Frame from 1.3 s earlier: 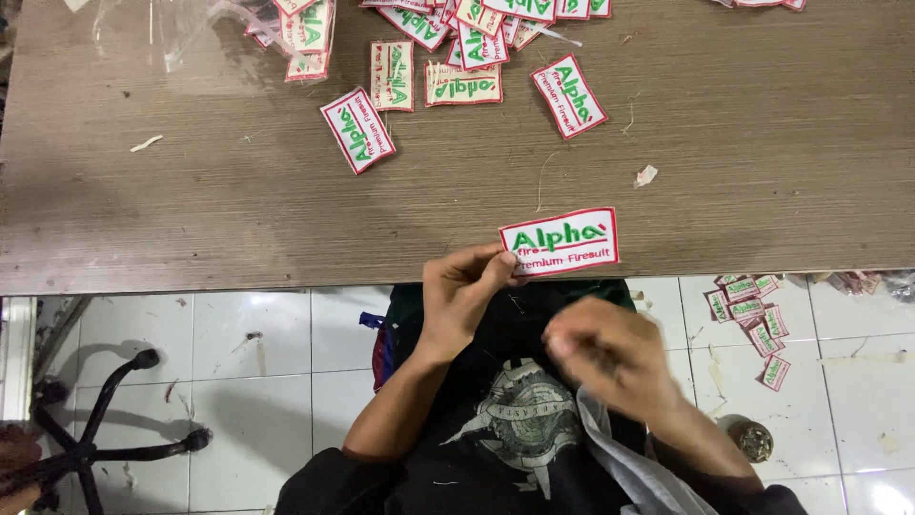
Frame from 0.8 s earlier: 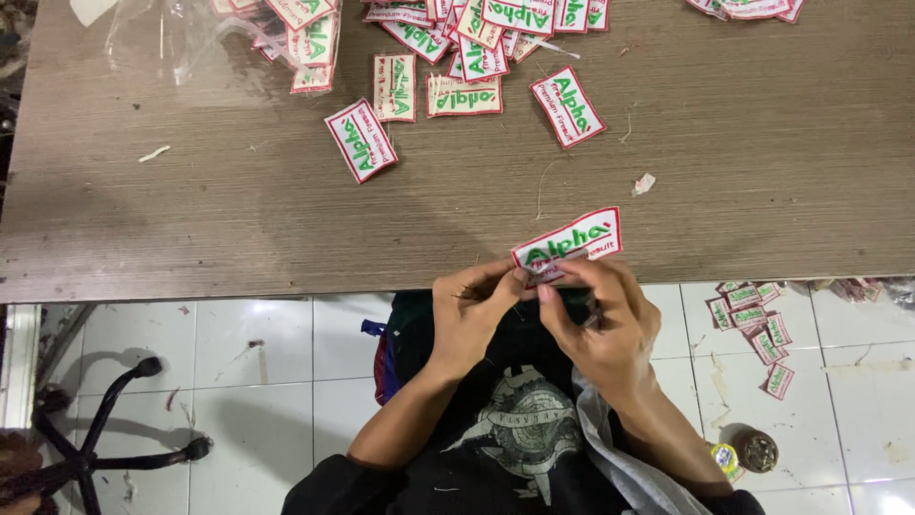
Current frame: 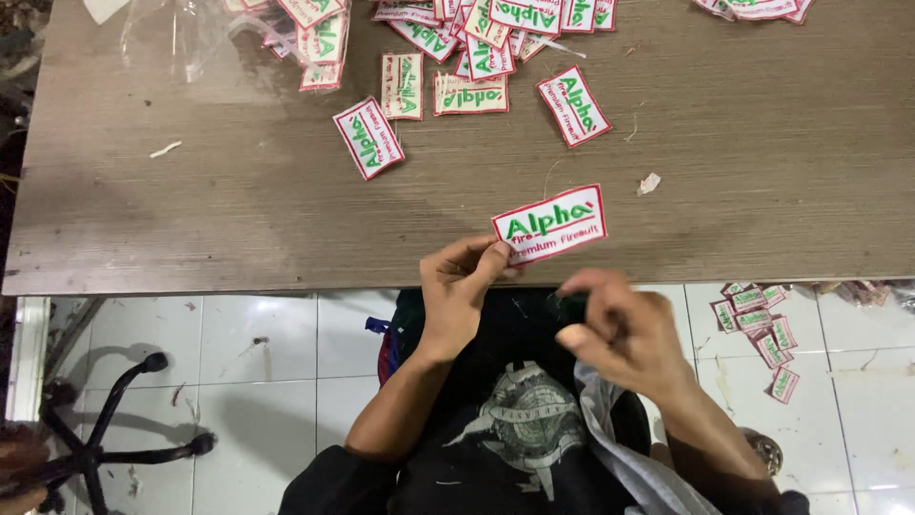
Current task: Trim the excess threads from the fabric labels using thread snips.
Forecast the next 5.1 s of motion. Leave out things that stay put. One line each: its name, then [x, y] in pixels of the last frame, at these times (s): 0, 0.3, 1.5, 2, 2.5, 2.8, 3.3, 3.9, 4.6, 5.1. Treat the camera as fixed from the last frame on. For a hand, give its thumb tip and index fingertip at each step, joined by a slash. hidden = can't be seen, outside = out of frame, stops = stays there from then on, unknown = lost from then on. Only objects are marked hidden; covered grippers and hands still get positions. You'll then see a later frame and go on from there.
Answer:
white Alpha fabric label with red border: [550, 225] [553, 224] [561, 240] [563, 245] [565, 246] [566, 247] [561, 242] [569, 236] [565, 237] [579, 258]
blue-handled thread snips: hidden [597, 281] [583, 272] [582, 276] [588, 277] [581, 278] [573, 283] [596, 288] [575, 286] [644, 272]
left hand: [511, 244]/[515, 238] [517, 250]/[518, 240] [529, 255]/[526, 232] [523, 266]/[519, 241] [527, 263]/[522, 237] [533, 264]/[527, 237] [517, 265]/[519, 251] [515, 247]/[516, 234] [519, 269]/[508, 228] [522, 267]/[514, 241]
right hand: [562, 326]/[585, 335] [603, 297]/[594, 249] [560, 270]/[594, 263] [559, 275]/[592, 263] [560, 276]/[599, 263] [555, 274]/[589, 267] [549, 286]/[582, 273] [573, 289]/[597, 270] [552, 283]/[585, 272] [589, 249]/[591, 254]

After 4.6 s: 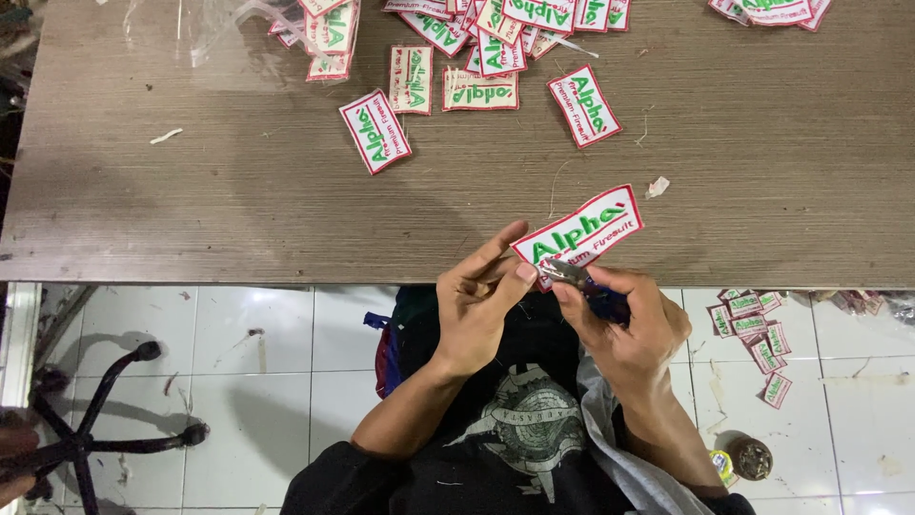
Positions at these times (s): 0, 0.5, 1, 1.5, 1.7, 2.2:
white Alpha fabric label with red border: [578, 236] [590, 257] [587, 253] [593, 274] [588, 271] [575, 277]
blue-handled thread snips: [586, 286] [657, 273] [653, 284] [591, 302] [592, 297] [586, 294]
left hand: [529, 267]/[518, 225] [532, 265]/[525, 238] [537, 284]/[526, 249] [537, 270]/[537, 255] [539, 275]/[537, 257] [530, 276]/[537, 267]
right hand: [563, 282]/[596, 272] [601, 249]/[603, 254] [604, 261]/[614, 284] [567, 294]/[605, 278] [566, 290]/[603, 274] [570, 290]/[590, 282]

